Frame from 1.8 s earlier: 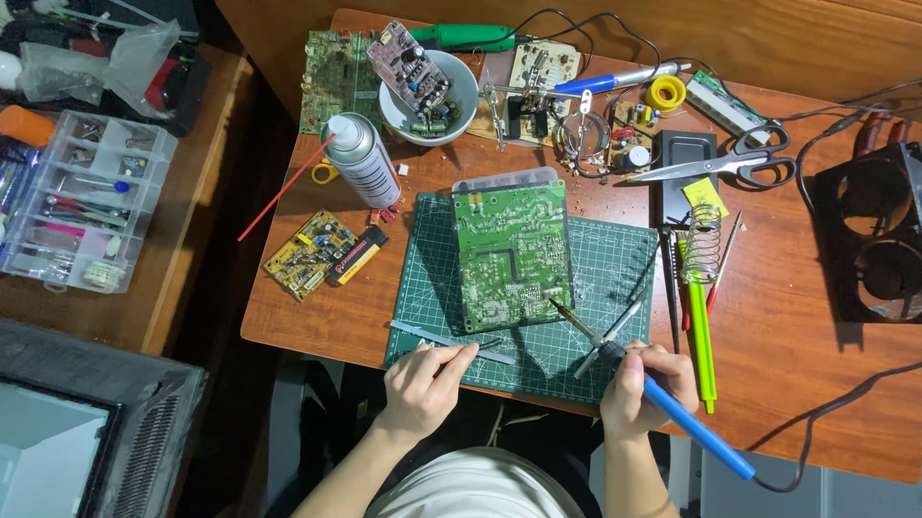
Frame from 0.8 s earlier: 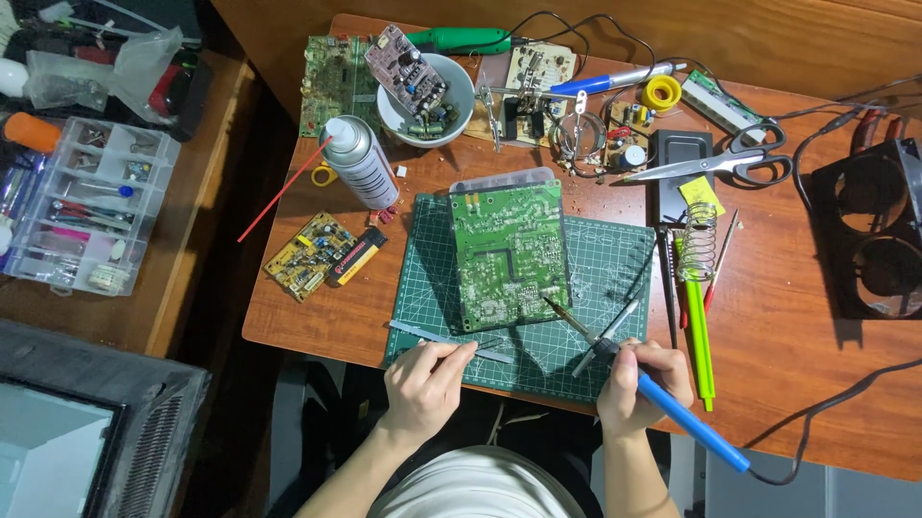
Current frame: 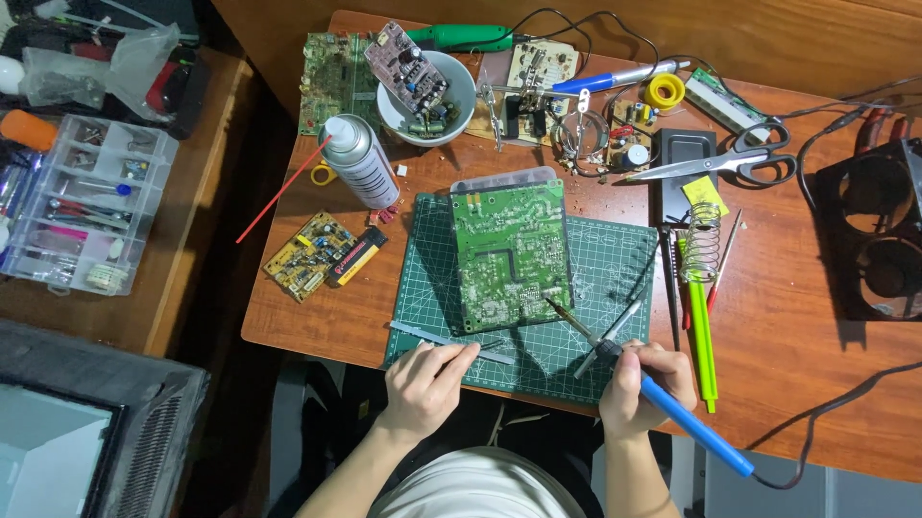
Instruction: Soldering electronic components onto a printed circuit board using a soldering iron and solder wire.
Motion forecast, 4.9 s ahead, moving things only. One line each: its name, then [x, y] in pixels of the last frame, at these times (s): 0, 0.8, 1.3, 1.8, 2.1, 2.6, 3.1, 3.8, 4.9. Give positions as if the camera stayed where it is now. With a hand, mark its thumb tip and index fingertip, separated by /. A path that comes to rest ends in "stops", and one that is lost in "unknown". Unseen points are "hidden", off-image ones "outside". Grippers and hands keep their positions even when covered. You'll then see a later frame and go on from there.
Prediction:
blue soldering iron: [650, 387] [648, 384] [602, 402] [591, 413] [584, 413] [587, 410] stops
thin solder wire: [486, 344] [483, 342] [460, 331] [466, 330] [467, 329] [468, 330] [466, 329] [467, 329] [461, 325]
left hand: [460, 346]/[475, 347] [459, 348]/[472, 344] [440, 336]/[448, 332] [450, 335]/[454, 332] [451, 335]/[455, 330] [453, 336]/[457, 332] [451, 334]/[455, 329] [451, 335]/[456, 329] [449, 333]/[448, 326]
right hand: [631, 353]/[635, 362] [630, 350]/[632, 359] [586, 366]/[589, 376] [567, 377]/[571, 389] [557, 375]/[562, 389] [559, 373]/[566, 385] stops

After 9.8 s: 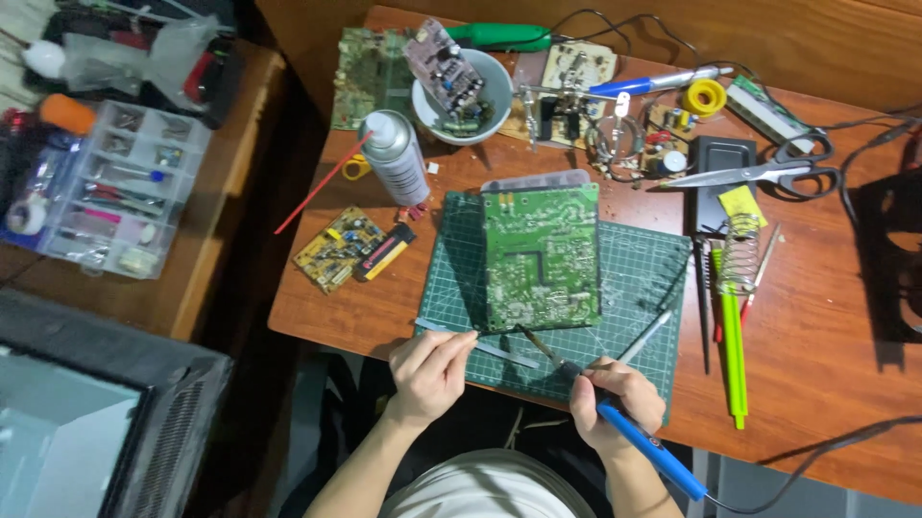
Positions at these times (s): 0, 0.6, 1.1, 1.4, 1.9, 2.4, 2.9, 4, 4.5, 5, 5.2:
thin solder wire: [484, 331] [477, 333] [479, 332] [477, 331] [470, 334] [470, 315] stops
left hand: [472, 338]/[473, 334] [463, 338]/[464, 333] [466, 336]/[466, 333] [465, 338]/[466, 332] [458, 343]/[459, 338] [450, 326]/[452, 319] stops

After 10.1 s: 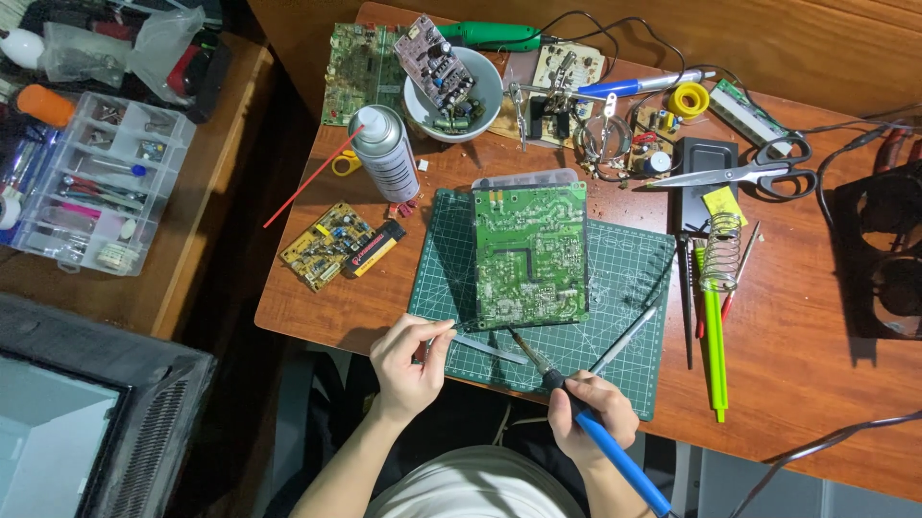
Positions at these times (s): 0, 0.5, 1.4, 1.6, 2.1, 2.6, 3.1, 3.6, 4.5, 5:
blue soldering iron: [588, 422] [586, 419] [616, 415] [608, 414] [596, 410] [607, 412] [610, 417] [619, 421] stops
thin solder wire: [465, 322] [466, 322] [461, 325] [426, 347] [472, 320] [470, 324] [477, 326] [491, 329] stops
left hand: [449, 331]/[450, 325] [450, 331]/[451, 325] [452, 334]/[448, 328] [413, 358]/[412, 352] [458, 327]/[459, 321] [454, 332]/[453, 326] [458, 330]/[461, 327] [470, 336]/[471, 330] stops
right hand: [559, 390]/[570, 387] [558, 387]/[570, 385] [595, 387]/[601, 386] [583, 386]/[589, 384] [566, 384]/[573, 383] [577, 384]/[584, 379] [587, 389]/[591, 386] [598, 392]/[599, 393] stops

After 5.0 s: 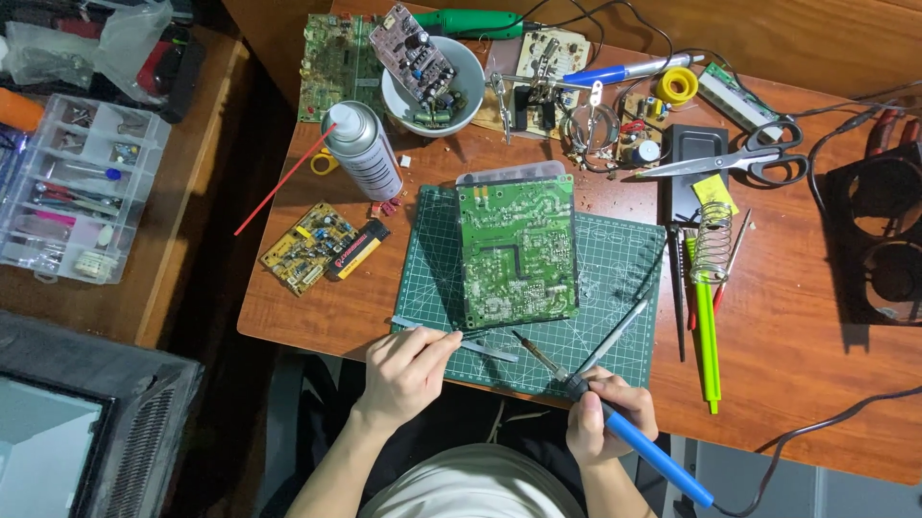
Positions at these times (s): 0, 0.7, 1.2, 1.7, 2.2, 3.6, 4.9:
blue soldering iron: [612, 419] [623, 416] [622, 416] [620, 415] [618, 412] [603, 410] [586, 416]
right hand: [594, 392]/[597, 392] [610, 394]/[612, 390] [606, 390]/[606, 389] [603, 390]/[605, 388] [602, 389]/[603, 385] [579, 383]/[586, 378] [559, 386]/[566, 381]

